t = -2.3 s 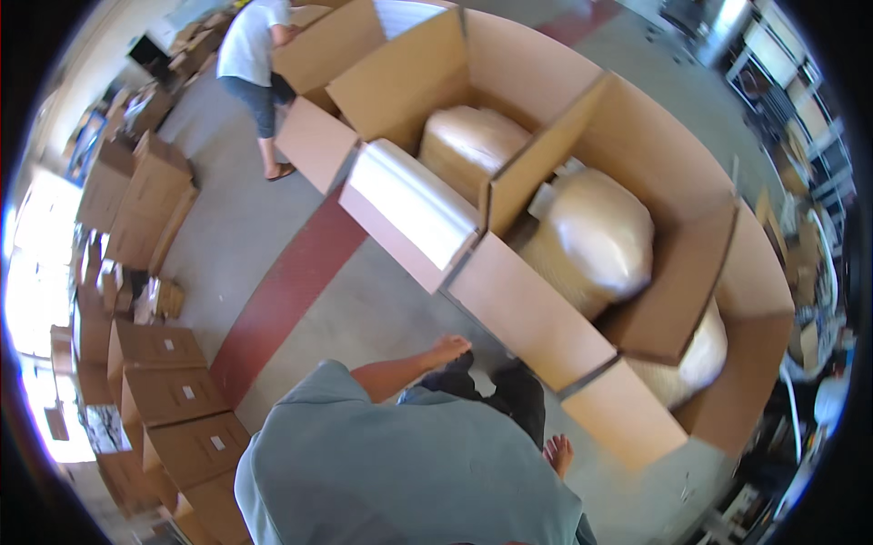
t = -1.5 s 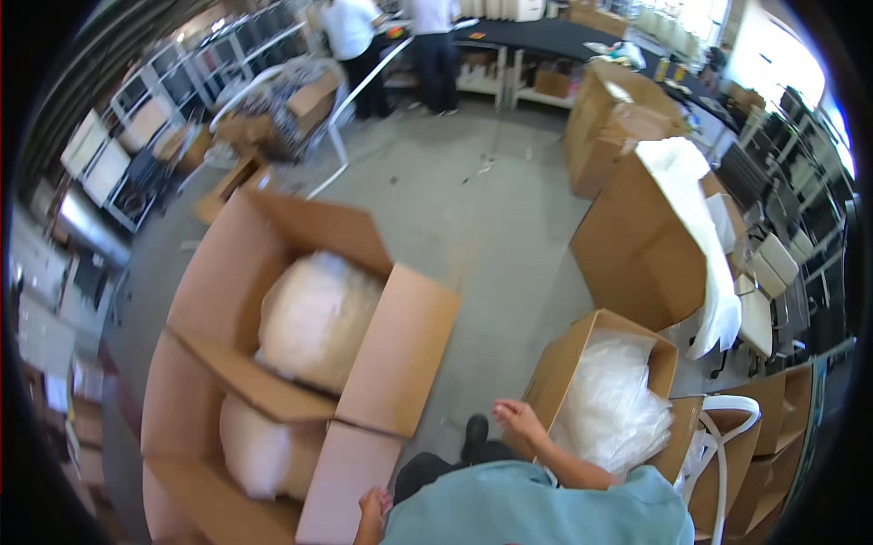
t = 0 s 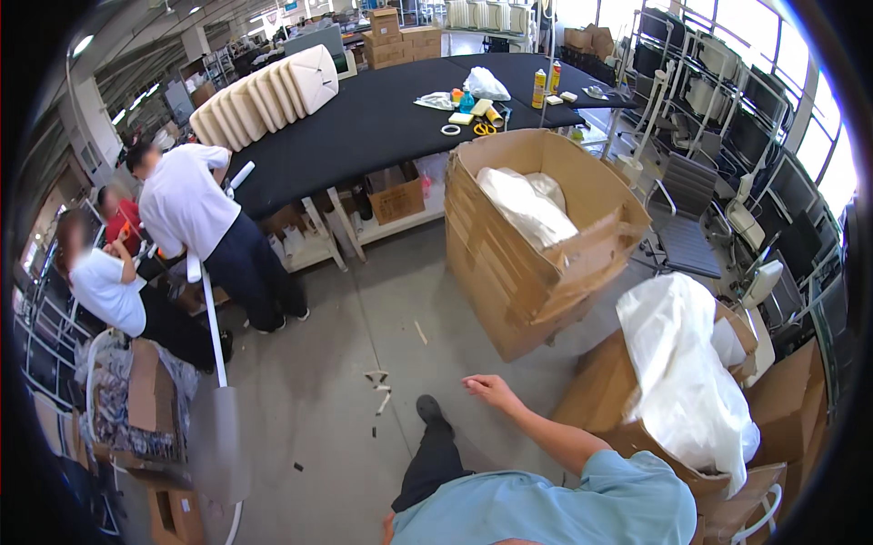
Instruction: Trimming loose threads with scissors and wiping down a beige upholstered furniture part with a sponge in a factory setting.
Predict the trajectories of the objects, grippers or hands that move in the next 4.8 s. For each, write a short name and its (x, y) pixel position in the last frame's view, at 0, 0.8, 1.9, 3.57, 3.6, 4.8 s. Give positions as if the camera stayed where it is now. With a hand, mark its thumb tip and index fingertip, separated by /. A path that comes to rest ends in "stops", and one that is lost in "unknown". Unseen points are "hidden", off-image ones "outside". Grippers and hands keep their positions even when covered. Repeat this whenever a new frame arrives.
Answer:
beige upholstered chair shell: (314, 78) (314, 78) (314, 78) (331, 74) (333, 74) (349, 81)
left hand: (390, 498)/(389, 500) (338, 300)/(342, 307) (268, 104)/(267, 96) (322, 76)/(319, 76) (326, 77)/(323, 77) (347, 90)/(339, 94)
right hand: (468, 382)/(464, 380) (424, 215)/(420, 219) (404, 142)/(402, 148) (403, 146)/(401, 152) (403, 146)/(401, 152) (368, 59)/(368, 58)

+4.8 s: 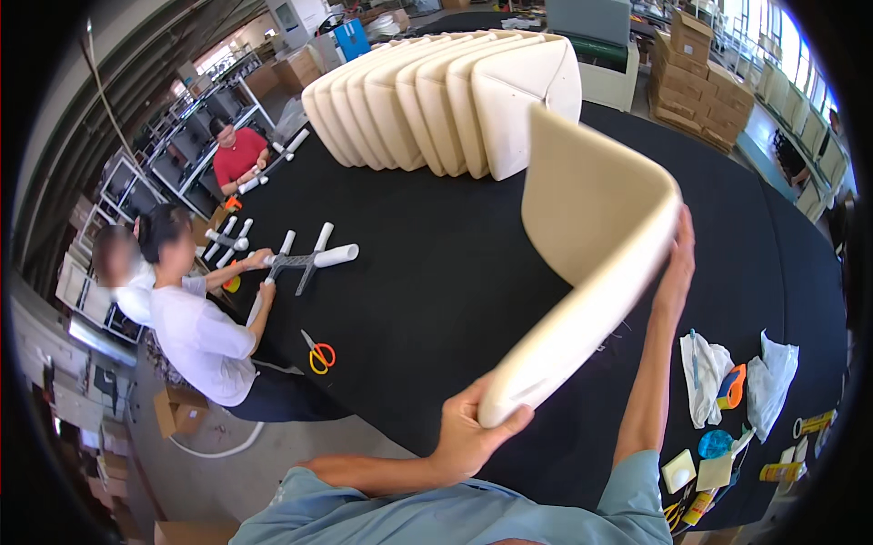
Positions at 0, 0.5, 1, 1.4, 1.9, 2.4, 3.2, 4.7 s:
beige upholstered chair shell: (600, 245) (459, 310) (464, 331) (517, 342) (512, 341) (503, 342) stops
large yellow-handled scissors: (675, 512) (675, 512) (675, 512) (675, 512) (675, 512) (675, 512) (666, 509) (573, 441)
left hand: (525, 409)/(517, 371) (342, 374)/(342, 363) (364, 366)/(371, 371) (391, 352)/(401, 357) (390, 354)/(387, 346) (395, 402)/(380, 388) (432, 434)/(424, 422) (510, 391)/(513, 401)
right hand: (677, 230)/(680, 205) (562, 274)/(594, 249) (588, 294)/(572, 310) (587, 370)/(590, 372) (603, 445)/(615, 438) (671, 501)/(680, 499) (650, 516)/(662, 515) (574, 445)/(570, 448)

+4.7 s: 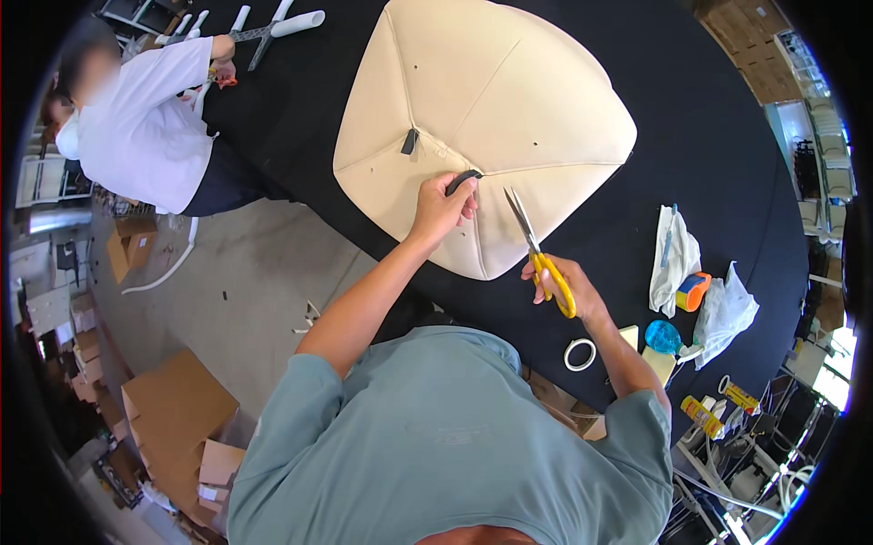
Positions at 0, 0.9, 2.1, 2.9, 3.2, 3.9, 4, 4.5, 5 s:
large yellow-handled scissors: (540, 259) (531, 235) (524, 274) (493, 201) (486, 187) (474, 171) (474, 170) (474, 177) (470, 180)
black fabric tab: (461, 180) (462, 180) (367, 292) hidden hidden hidden hidden hidden hidden
left hand: (474, 181)/(475, 194) (480, 185)/(480, 197) (366, 306)/(360, 288) (429, 135)/(431, 146) stops
right hand: (536, 267)/(527, 271) (534, 244)/(531, 264) (524, 308)/(530, 278) (496, 199)/(493, 219) (488, 178)/(495, 211) (476, 162)/(494, 200) (475, 166)/(495, 202) (475, 167)/(486, 206) (480, 162)/(478, 208)

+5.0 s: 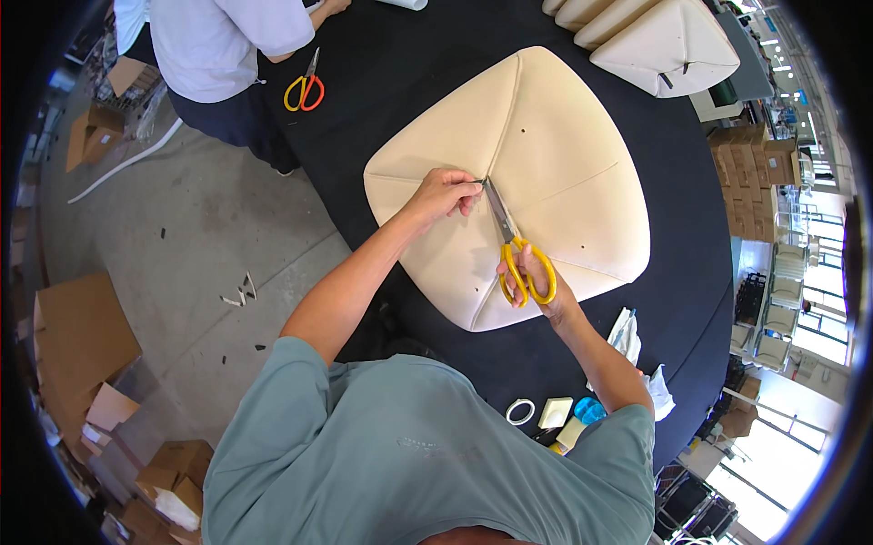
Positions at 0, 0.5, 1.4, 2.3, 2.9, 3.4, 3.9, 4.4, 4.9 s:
large yellow-handled scissors: (516, 249) (503, 265) (530, 417) (571, 374) stops
small black thread snips: (542, 434) (542, 434) (542, 434) (531, 428) (555, 395) (624, 305) (620, 269) (591, 298) (606, 300)
long loose thread: hidden hidden (614, 276) (614, 276) (614, 276) (638, 278) (652, 284) (544, 377) (654, 339)
left hand: (478, 185)/(476, 197) (471, 180)/(470, 192) (344, 251)/(339, 234) (411, 276)/(409, 266) (624, 255)/(628, 250) (629, 245)/(626, 235) (632, 251)/(628, 242) (488, 366)/(491, 349) (605, 265)/(610, 261)
right hand: (532, 238)/(502, 271) (512, 260)/(490, 285) (505, 408)/(509, 414) (516, 425)/(524, 430) (539, 397)/(535, 384) (599, 289)/(606, 280) (598, 256)/(602, 246) (571, 285)/(574, 278) (585, 287)/(585, 277)

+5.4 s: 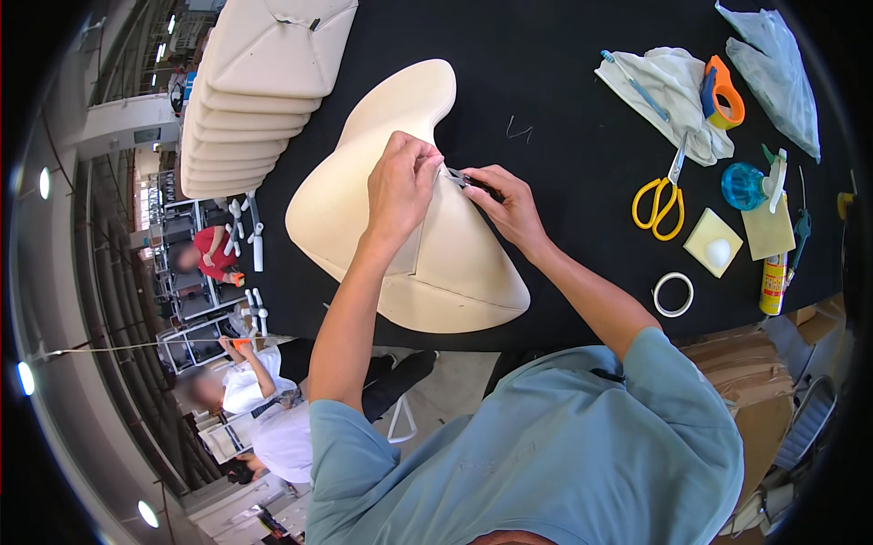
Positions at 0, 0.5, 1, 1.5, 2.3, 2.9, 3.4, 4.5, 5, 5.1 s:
small black thread snips: (464, 180) (455, 191) (576, 269) (526, 281) (428, 306) (394, 280) (389, 281) (368, 292) (367, 283) (368, 281)
left hand: (437, 158)/(432, 159) (437, 166)/(433, 167) (473, 433)/(471, 430) (448, 327)/(439, 327) (413, 262)/(411, 264) (411, 264)/(411, 264) (411, 267)/(412, 268) (387, 271)/(381, 272) stops
right hand: (467, 190)/(464, 172) (466, 199)/(460, 180) (593, 274)/(589, 255) (550, 276)/(547, 256) (452, 291)/(447, 275) (430, 266)/(419, 258) (427, 266)/(418, 263) (401, 278)/(386, 270) (394, 269)/(386, 262) (394, 269)/(387, 261)

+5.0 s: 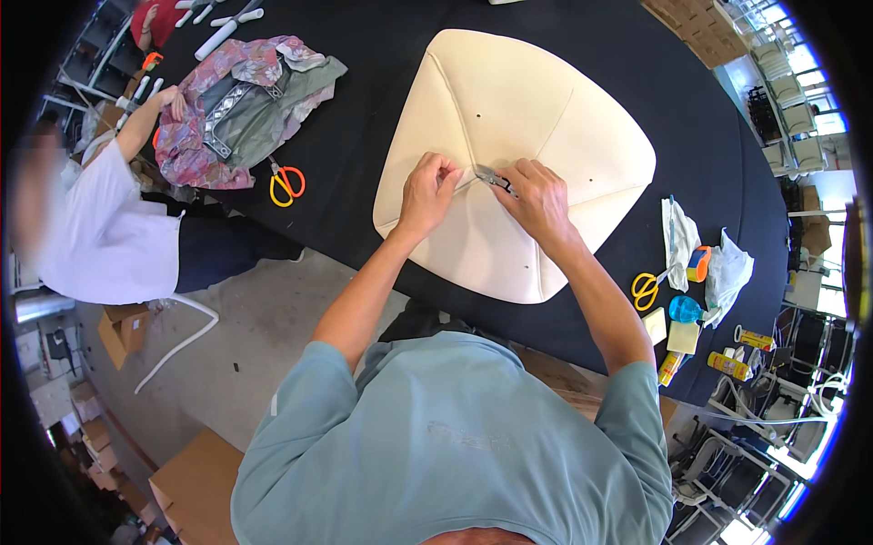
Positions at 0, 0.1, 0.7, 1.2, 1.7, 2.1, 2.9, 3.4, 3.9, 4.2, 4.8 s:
small black thread snips: (494, 178) (495, 178) (494, 180) (485, 173) (514, 243) (561, 316) (564, 338) (607, 323) (534, 355) (453, 337) (497, 356)
left hand: (457, 174)/(451, 173) (462, 171)/(453, 168) (463, 172)/(458, 173) (468, 179)/(465, 179) (393, 279)/(377, 279) (321, 252)/(317, 248) (374, 225)/(374, 215) (388, 246)/(387, 241) (393, 244)/(394, 243) (389, 231)/(386, 229) (326, 285)/(328, 278)
right hand: (496, 187)/(503, 176) (497, 187)/(504, 176) (496, 187)/(504, 179) (493, 180)/(499, 174) (509, 247)/(510, 230) (555, 318)/(553, 313) (567, 341)/(553, 332) (602, 331)/(598, 317) (527, 365)/(530, 350) (447, 346)/(454, 331) (494, 358)/(492, 353)

